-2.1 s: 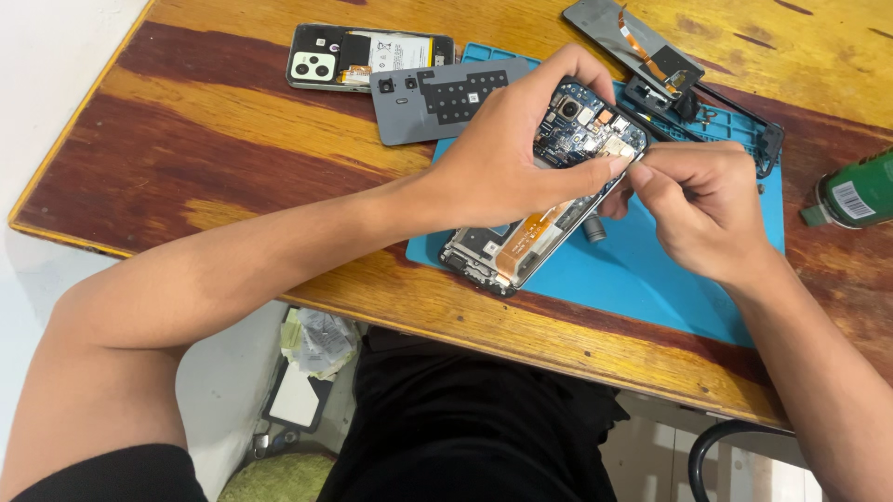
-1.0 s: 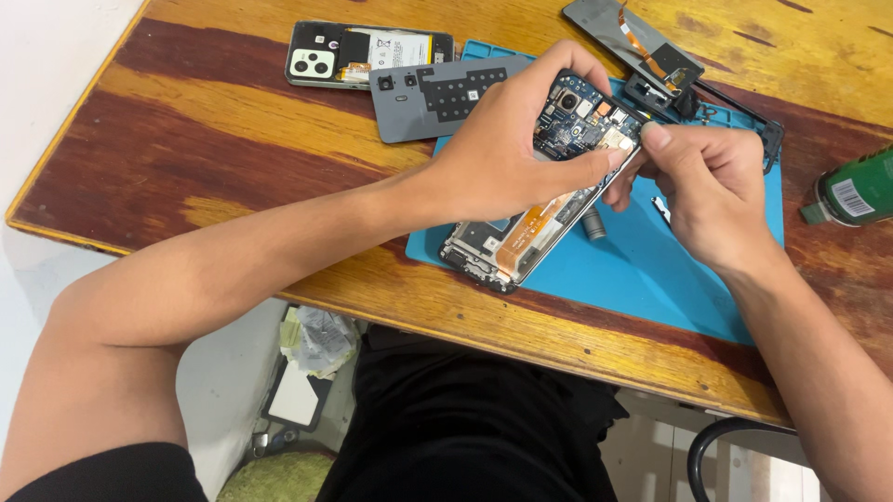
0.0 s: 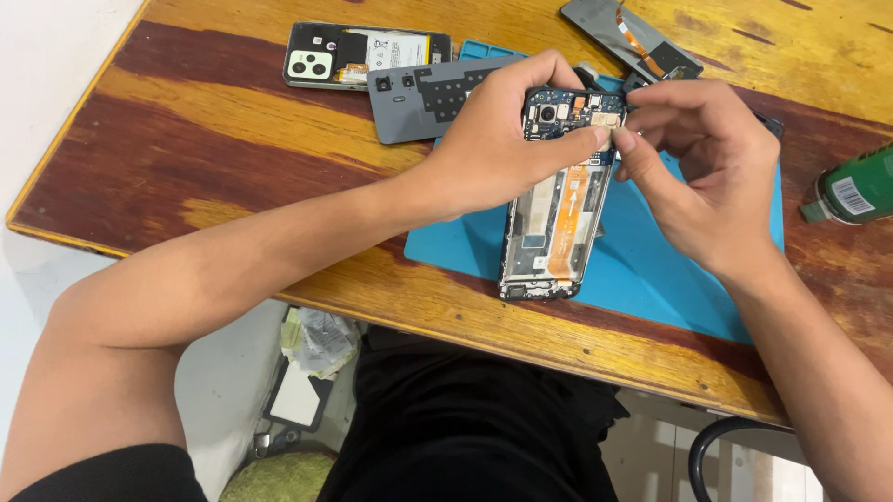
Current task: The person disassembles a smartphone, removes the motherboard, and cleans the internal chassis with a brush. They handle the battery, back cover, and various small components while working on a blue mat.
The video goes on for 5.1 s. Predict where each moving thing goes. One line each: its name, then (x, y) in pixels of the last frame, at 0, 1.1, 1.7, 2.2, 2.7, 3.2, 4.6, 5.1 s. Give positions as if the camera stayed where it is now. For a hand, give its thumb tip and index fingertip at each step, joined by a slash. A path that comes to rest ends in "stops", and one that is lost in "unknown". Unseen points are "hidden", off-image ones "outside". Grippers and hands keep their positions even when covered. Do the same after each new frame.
left hand: (604, 139)/(581, 114) (602, 136)/(574, 113) (601, 136)/(573, 110) (602, 138)/(573, 109) (602, 138)/(572, 111) (602, 138)/(573, 111) (600, 141)/(564, 107) (611, 135)/(583, 105)
right hand: (620, 136)/(638, 102) (628, 138)/(629, 118) (620, 130)/(635, 99) (619, 129)/(635, 104) (624, 141)/(637, 112) (623, 139)/(633, 108) (620, 135)/(619, 118) (654, 131)/(670, 89)

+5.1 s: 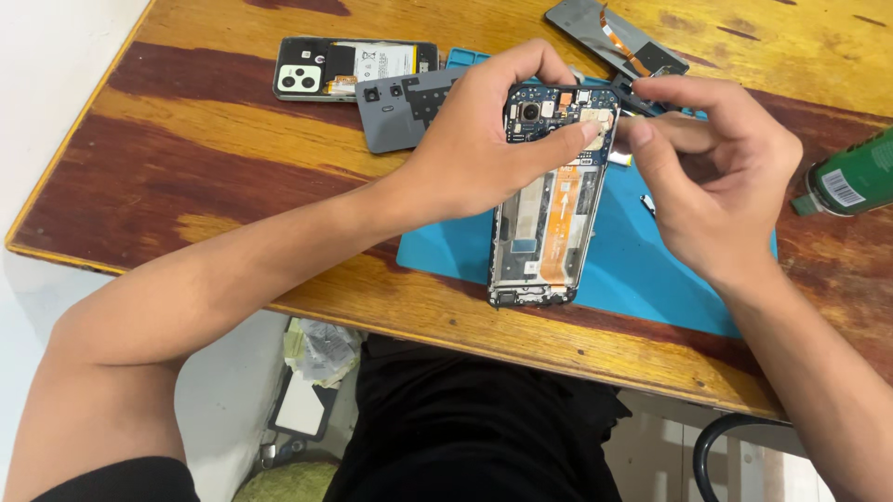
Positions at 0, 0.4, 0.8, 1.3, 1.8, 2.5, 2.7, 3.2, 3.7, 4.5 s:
opened smartphone chassis with orange flex cable: (550, 195) (549, 200) (548, 201) (536, 201) stops
left hand: (593, 135)/(565, 106) (598, 149)/(567, 121) (597, 150)/(569, 123) (598, 133)/(592, 124) (598, 133)/(593, 129) (594, 130)/(591, 123) (594, 129)/(591, 124) (595, 128)/(587, 122) (598, 131)/(590, 125) (588, 120)/(580, 115)
right hand: (637, 129)/(650, 87) (638, 121)/(623, 123) (636, 124)/(625, 127) (625, 140)/(615, 122) (616, 144)/(609, 133) (616, 137)/(605, 126) (615, 138)/(601, 127) (615, 141)/(605, 123) (618, 141)/(608, 130) (611, 143)/(617, 121)

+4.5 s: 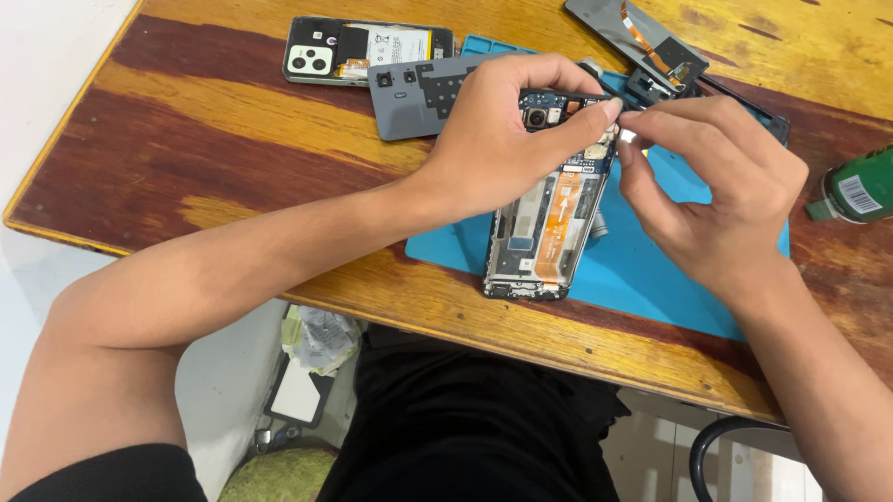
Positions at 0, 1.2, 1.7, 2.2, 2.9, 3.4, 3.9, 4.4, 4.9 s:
left hand: (609, 117)/(600, 111) (618, 110)/(605, 97) (626, 107)/(612, 109) (626, 118)/(609, 119) (625, 123)/(613, 118) (627, 128)/(620, 124) stops
right hand: (631, 141)/(640, 119) (652, 134)/(654, 112) (640, 134)/(630, 129) (640, 132)/(631, 134) (643, 132)/(631, 132) (643, 132)/(634, 141) stops

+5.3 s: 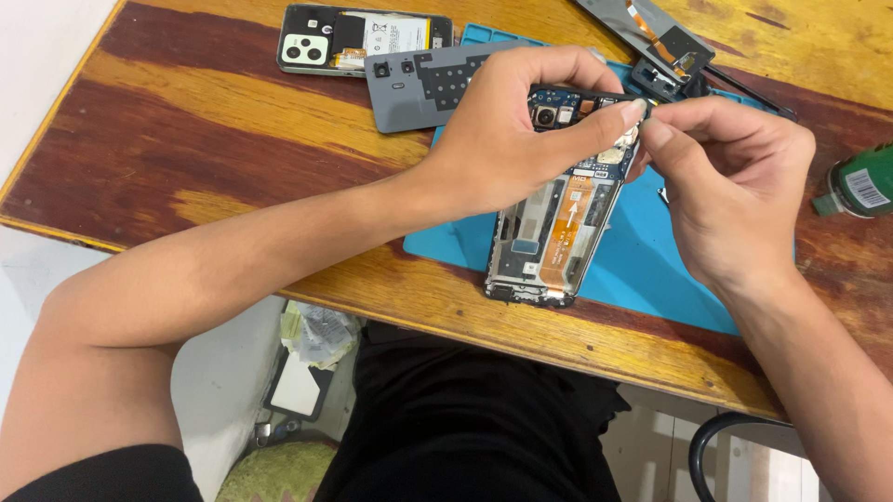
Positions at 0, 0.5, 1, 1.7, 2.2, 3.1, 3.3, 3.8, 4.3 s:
left hand: (633, 121)/(626, 119) (633, 122)/(624, 118) (632, 130)/(623, 126) (631, 116)/(621, 115) (632, 114)/(620, 115) (626, 121)/(623, 110) (628, 120)/(624, 107) (626, 121)/(620, 109) (625, 121)/(616, 104)
right hand: (651, 129)/(637, 135) (649, 127)/(639, 134) (651, 128)/(643, 136) (657, 127)/(641, 136) (656, 125)/(641, 124) (641, 132)/(634, 121) (640, 133)/(635, 117) (636, 141)/(631, 119) (633, 147)/(630, 122)

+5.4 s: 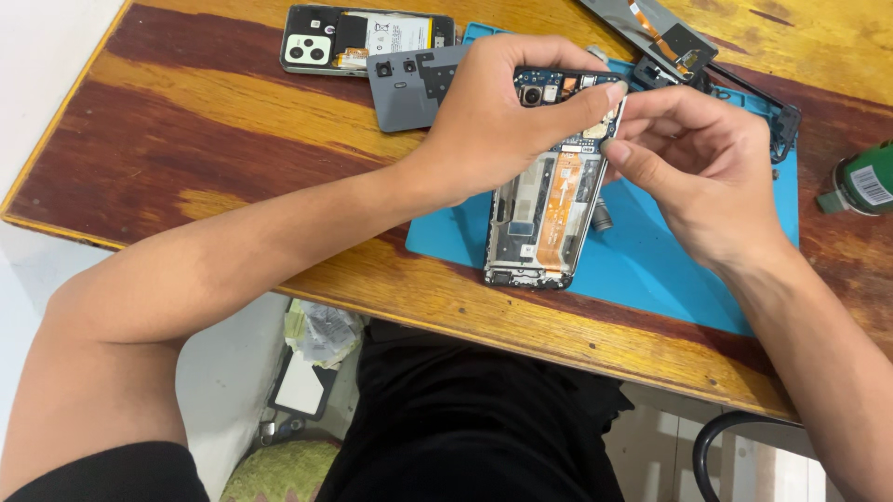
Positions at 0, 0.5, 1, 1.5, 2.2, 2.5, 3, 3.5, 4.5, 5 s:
left hand: (613, 99)/(606, 85) (612, 86)/(611, 72) (615, 104)/(613, 58) (610, 108)/(601, 59) (613, 125)/(598, 64) stops
right hand: (613, 154)/(610, 114) (620, 141)/(611, 110) (632, 133)/(620, 108) stops

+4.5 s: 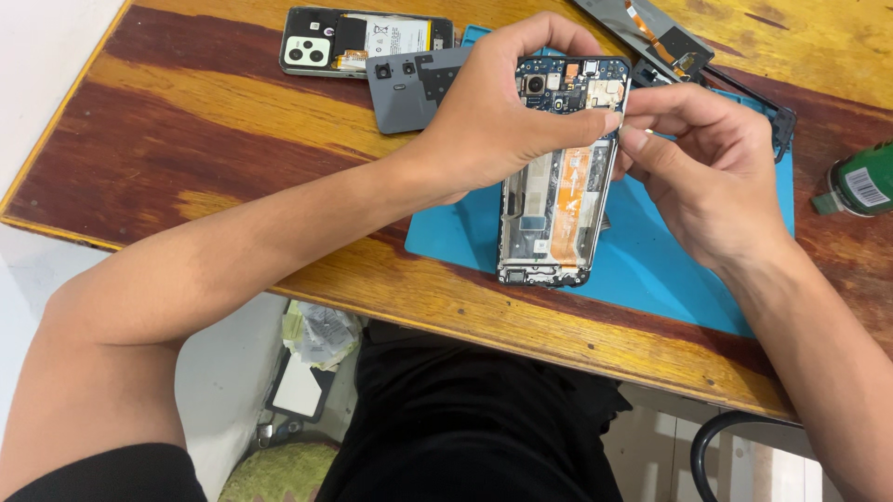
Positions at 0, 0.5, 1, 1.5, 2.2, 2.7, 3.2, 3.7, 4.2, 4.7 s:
opened smartphone chassis with orange flex cable: (557, 172) (559, 173) (560, 174) (556, 175) (556, 173) (555, 172) (554, 178) (551, 175) (539, 143) (536, 105)
left hand: (613, 125)/(602, 66) (613, 124)/(602, 68) (613, 125)/(605, 66) (613, 124)/(597, 65) (610, 127)/(595, 69) (608, 131)/(594, 74) (613, 137)/(601, 78) (606, 129)/(589, 72) (588, 87)/(566, 39) (550, 22)/outside
right hand: (633, 136)/(624, 108) (635, 136)/(626, 116) (635, 136)/(622, 108) (629, 135)/(619, 110) (621, 150)/(617, 112) (622, 146)/(617, 115) (622, 149)/(625, 135) (612, 156)/(615, 129) (604, 179)/(591, 176) (596, 201)/(596, 175)

